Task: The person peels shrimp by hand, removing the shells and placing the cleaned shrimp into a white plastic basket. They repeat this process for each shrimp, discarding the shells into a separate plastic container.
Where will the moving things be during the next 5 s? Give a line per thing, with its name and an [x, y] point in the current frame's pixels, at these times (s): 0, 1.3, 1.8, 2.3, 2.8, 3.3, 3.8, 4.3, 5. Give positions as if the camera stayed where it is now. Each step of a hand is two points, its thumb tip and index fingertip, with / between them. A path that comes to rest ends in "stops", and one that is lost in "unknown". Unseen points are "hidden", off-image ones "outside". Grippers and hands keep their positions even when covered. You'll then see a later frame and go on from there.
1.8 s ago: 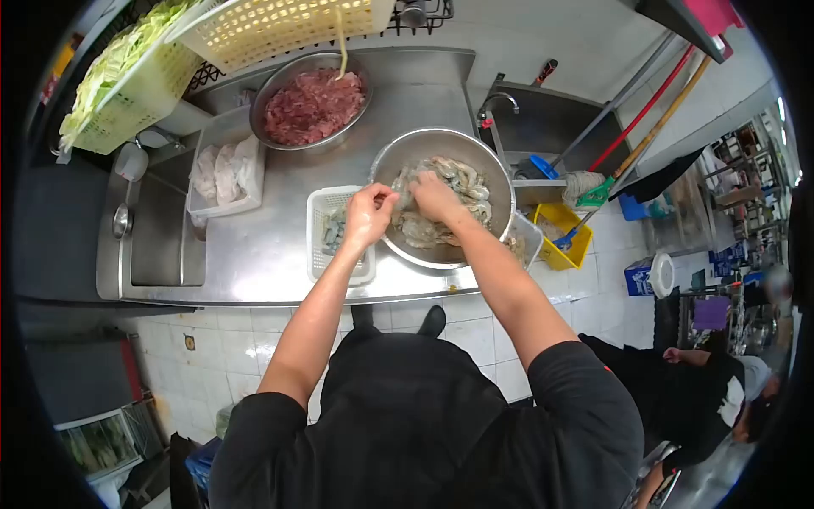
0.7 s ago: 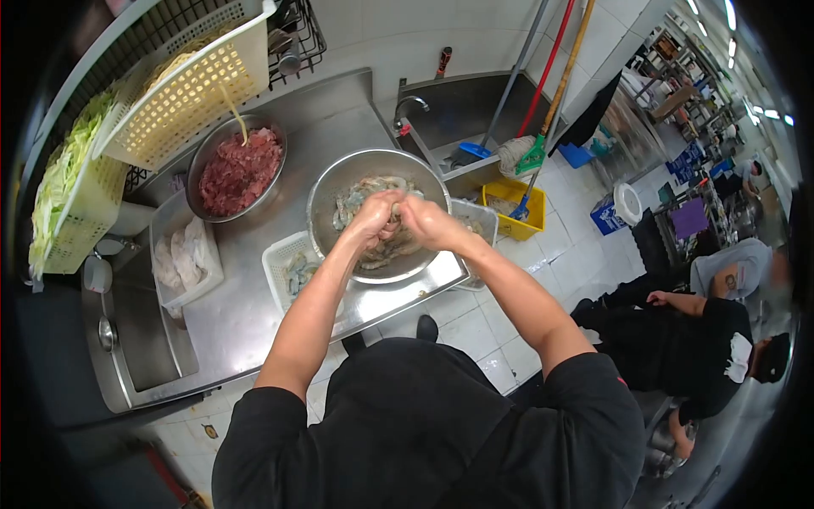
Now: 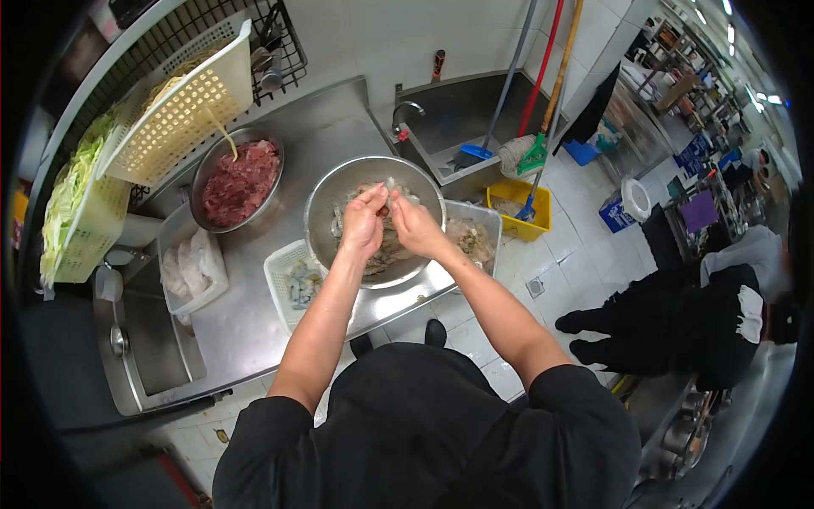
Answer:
raw grey shrimp: [389, 190] [398, 209] [377, 210] [373, 214] [373, 216] [294, 272] hidden hidden hidden
raw grey shrimp: hidden hidden hidden hidden hidden hidden [330, 235] [355, 230] [396, 196]
left hand: [384, 190]/[388, 182] [393, 207]/[398, 197] [375, 206]/[377, 204] [374, 209]/[373, 206] [368, 211]/[368, 207] [292, 270]/[288, 269] [310, 244]/[311, 245] [343, 219]/[348, 217] [391, 183]/[398, 192]
right hand: [391, 208]/[390, 207] [405, 201]/[399, 203] [384, 210]/[386, 207] [377, 214]/[383, 212] [406, 204]/[400, 208] [446, 182]/[442, 172] [333, 245]/[341, 241] [354, 219]/[347, 228] [399, 212]/[404, 205]

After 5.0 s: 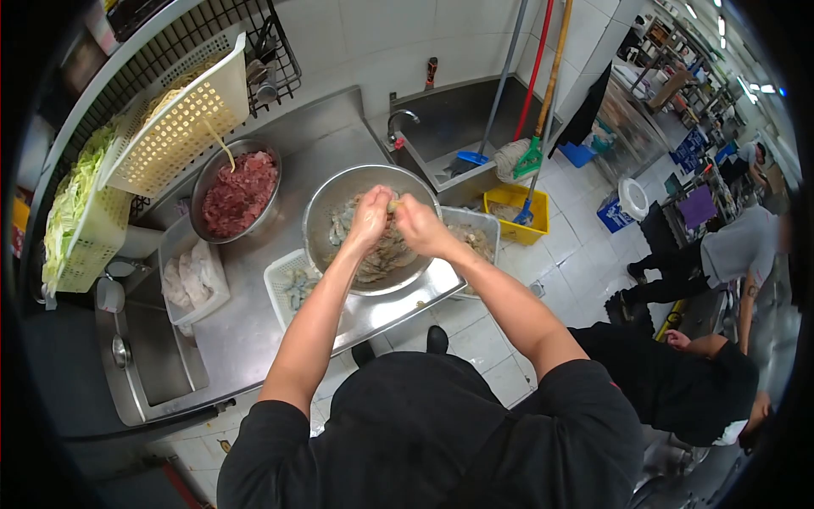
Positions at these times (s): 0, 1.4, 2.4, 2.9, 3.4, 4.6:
raw grey shrimp: [392, 204] [360, 216] [367, 223] [345, 219] hidden hidden
raw grey shrimp: hidden hidden hidden hidden [355, 216] [383, 210]
left hand: [386, 190]/[394, 200] [355, 209]/[355, 200] [366, 217]/[365, 213] [337, 218]/[334, 217] [307, 259]/[298, 257] [377, 188]/[386, 198]
right hand: [395, 219]/[400, 212] [436, 196]/[437, 201] [375, 225]/[379, 219] [451, 194]/[449, 188] [356, 223]/[354, 220] [470, 191]/[468, 196]

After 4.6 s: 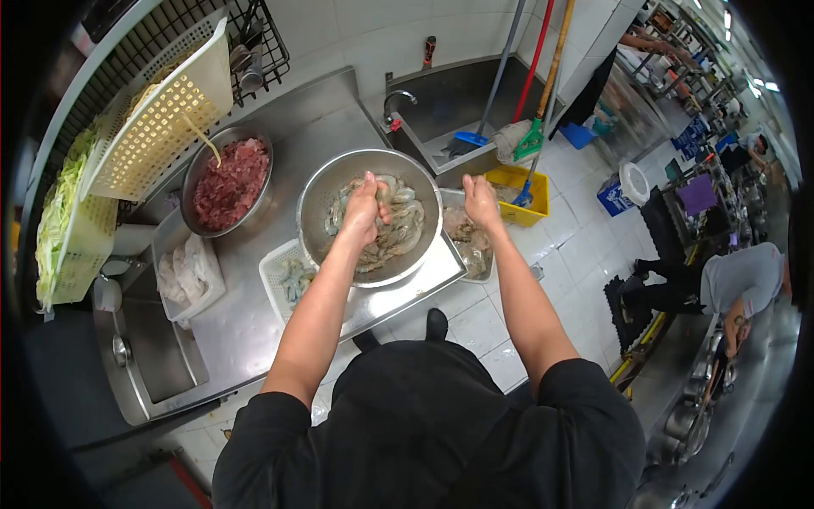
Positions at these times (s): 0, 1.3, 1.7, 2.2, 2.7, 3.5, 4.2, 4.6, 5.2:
raw grey shrimp: [380, 199] [378, 209] [377, 207] [363, 206] [303, 224] hidden hidden hidden hidden
raw grey shrimp: hidden hidden hidden hidden hidden [323, 209] [390, 192] [392, 192] [384, 201]
left hand: [374, 176]/[383, 186] [375, 201]/[379, 188] [374, 204]/[378, 194] [361, 203]/[360, 198] [293, 222]/[291, 219] [286, 241]/[290, 238] [377, 170]/[388, 185] [384, 179]/[396, 174] [370, 189]/[376, 186]
right hand: [471, 177]/[469, 182] [464, 187]/[467, 185] [383, 198]/[380, 199] [370, 203]/[373, 203] [470, 194]/[466, 179] [327, 214]/[330, 210] [469, 176]/[469, 177] [404, 203]/[401, 197] [407, 221]/[411, 219]

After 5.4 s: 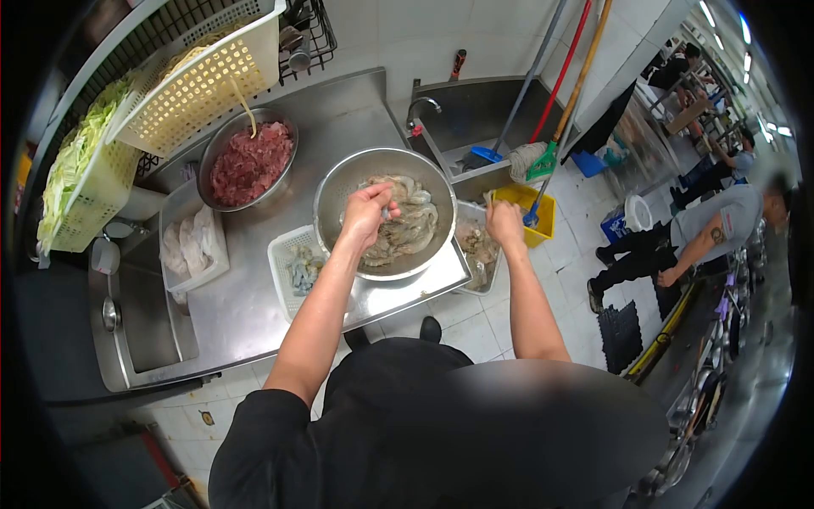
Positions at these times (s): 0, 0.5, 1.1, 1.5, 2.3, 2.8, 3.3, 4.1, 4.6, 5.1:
raw grey shrimp: hidden hidden hidden hidden [355, 225] [350, 209] [436, 198] [417, 181] [396, 190] [420, 200]
left hand: [388, 192]/[392, 185] [397, 205]/[400, 197] [388, 204]/[388, 200] [387, 202]/[386, 200] [308, 251]/[306, 250] [350, 202]/[350, 198] [436, 176]/[433, 184] [412, 183]/[415, 176] [390, 177]/[392, 172] [415, 204]/[422, 188]
right hand: [488, 204]/[492, 205] [411, 201]/[403, 196] [391, 211]/[395, 206] [411, 207]/[409, 206] [358, 227]/[362, 221] [352, 209]/[355, 208] [436, 210]/[446, 204] [420, 199]/[418, 201] [421, 206]/[423, 211] [431, 189]/[427, 186]

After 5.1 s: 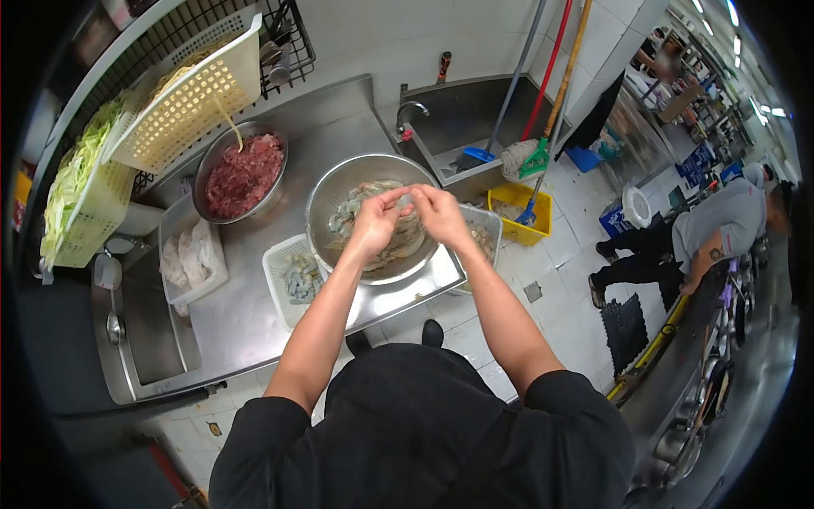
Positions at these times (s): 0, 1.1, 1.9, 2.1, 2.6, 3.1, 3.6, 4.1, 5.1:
raw grey shrimp: [406, 204] [381, 197] [373, 196] [370, 202] [369, 201] [359, 219] hidden hidden hidden
left hand: [401, 207]/[408, 191] [375, 194]/[378, 186] [369, 195]/[368, 193] [364, 194]/[367, 192] [366, 194]/[365, 195] [319, 189]/[316, 184] [484, 199]/[474, 193] [477, 196]/[479, 187] [400, 202]/[405, 184]
right hand: [416, 192]/[413, 190] [385, 183]/[384, 191] [380, 201]/[377, 192] [380, 202]/[378, 197] [379, 197]/[380, 191] [361, 227]/[353, 209] [374, 286]/[371, 261] [405, 239]/[404, 229] [401, 176]/[390, 188]

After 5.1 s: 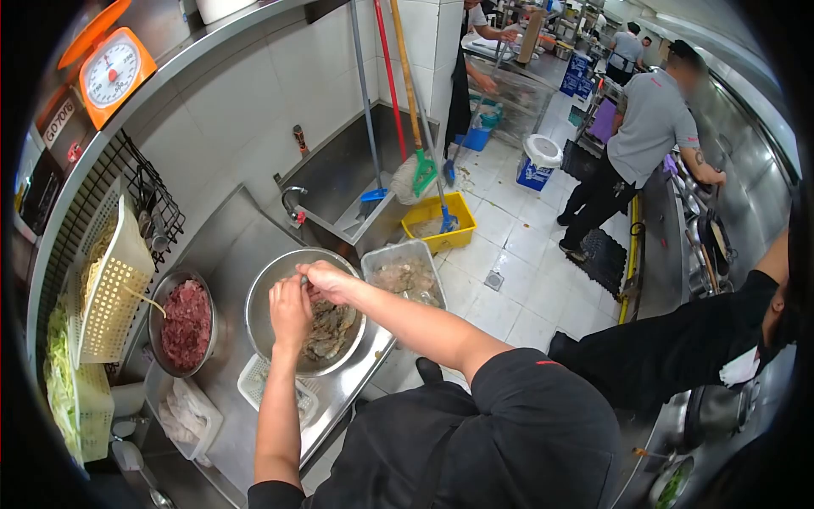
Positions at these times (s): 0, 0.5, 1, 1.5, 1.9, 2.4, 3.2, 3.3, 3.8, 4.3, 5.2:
raw grey shrimp: [304, 281] [290, 289] [296, 293] [293, 297] [284, 304] [295, 305] [283, 311] [282, 312] [273, 312] stops
left hand: [305, 292]/[300, 275] [281, 282]/[289, 289] [292, 275]/[297, 284] [286, 297]/[286, 285] [273, 300]/[279, 295] [293, 314]/[290, 297] [281, 313]/[278, 302] [280, 313]/[277, 303] [274, 309]/[276, 307] [263, 307]/[267, 305] [271, 311]/[270, 304]
right hand: [297, 268]/[295, 282] [299, 304]/[300, 294] [338, 246]/[341, 249] [303, 310]/[303, 304] [292, 319]/[292, 313] [351, 254]/[352, 254] [279, 298]/[279, 307] [275, 299]/[278, 307] [267, 305]/[275, 308] [273, 303]/[272, 305] [274, 303]/[272, 306]

